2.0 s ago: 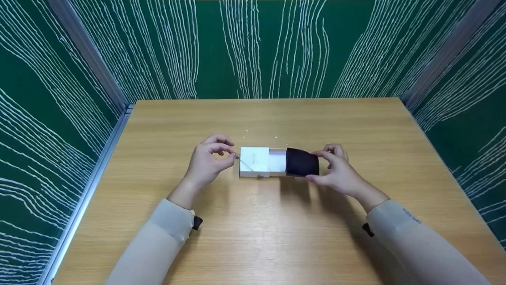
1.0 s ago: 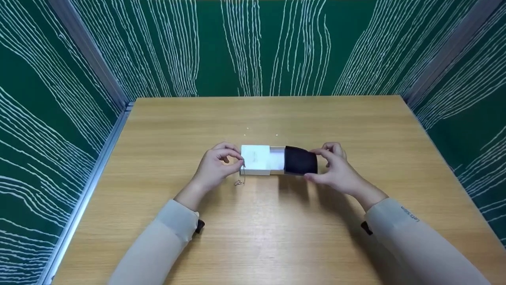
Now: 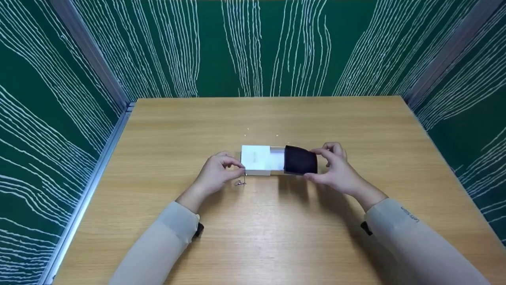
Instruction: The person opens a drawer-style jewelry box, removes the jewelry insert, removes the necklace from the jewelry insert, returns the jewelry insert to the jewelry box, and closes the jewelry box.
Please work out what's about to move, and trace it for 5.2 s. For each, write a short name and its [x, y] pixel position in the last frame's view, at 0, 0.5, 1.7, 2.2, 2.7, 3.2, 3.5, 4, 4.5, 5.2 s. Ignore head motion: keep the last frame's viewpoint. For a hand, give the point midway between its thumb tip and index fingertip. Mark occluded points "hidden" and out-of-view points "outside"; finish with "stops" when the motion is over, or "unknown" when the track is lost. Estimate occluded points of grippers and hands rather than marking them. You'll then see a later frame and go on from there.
black jewelry insert: [300, 160] [301, 159] [301, 160] [300, 159] [296, 157] [294, 158] [292, 157] [291, 158] [287, 159] [284, 158]
right hand: [316, 162] [317, 160] [316, 162] [315, 160] [312, 158] [309, 158] [307, 158] [306, 158] [302, 158] [298, 156]

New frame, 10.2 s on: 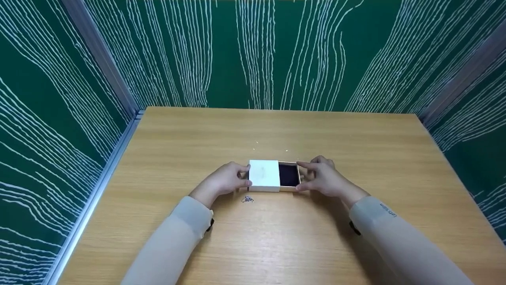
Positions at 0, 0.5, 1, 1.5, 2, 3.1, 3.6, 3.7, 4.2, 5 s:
right hand: [306, 173] [298, 173] [300, 173] [301, 174] [302, 176] [300, 176] [299, 175] [299, 176] [298, 176] [295, 176]

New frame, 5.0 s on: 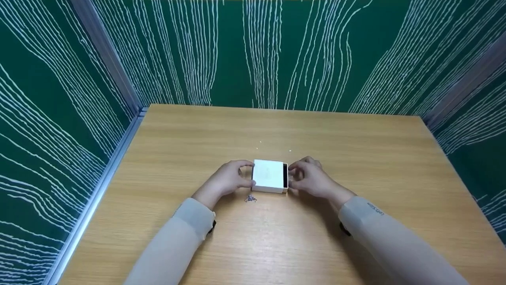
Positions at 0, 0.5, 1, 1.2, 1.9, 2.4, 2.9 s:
white jewelry box sleeve: [268, 175] [268, 176] [268, 176] [268, 176] [268, 175] [268, 175] [280, 177]
left hand: [266, 172] [266, 173] [265, 173] [265, 173] [266, 172] [266, 172] [278, 174]

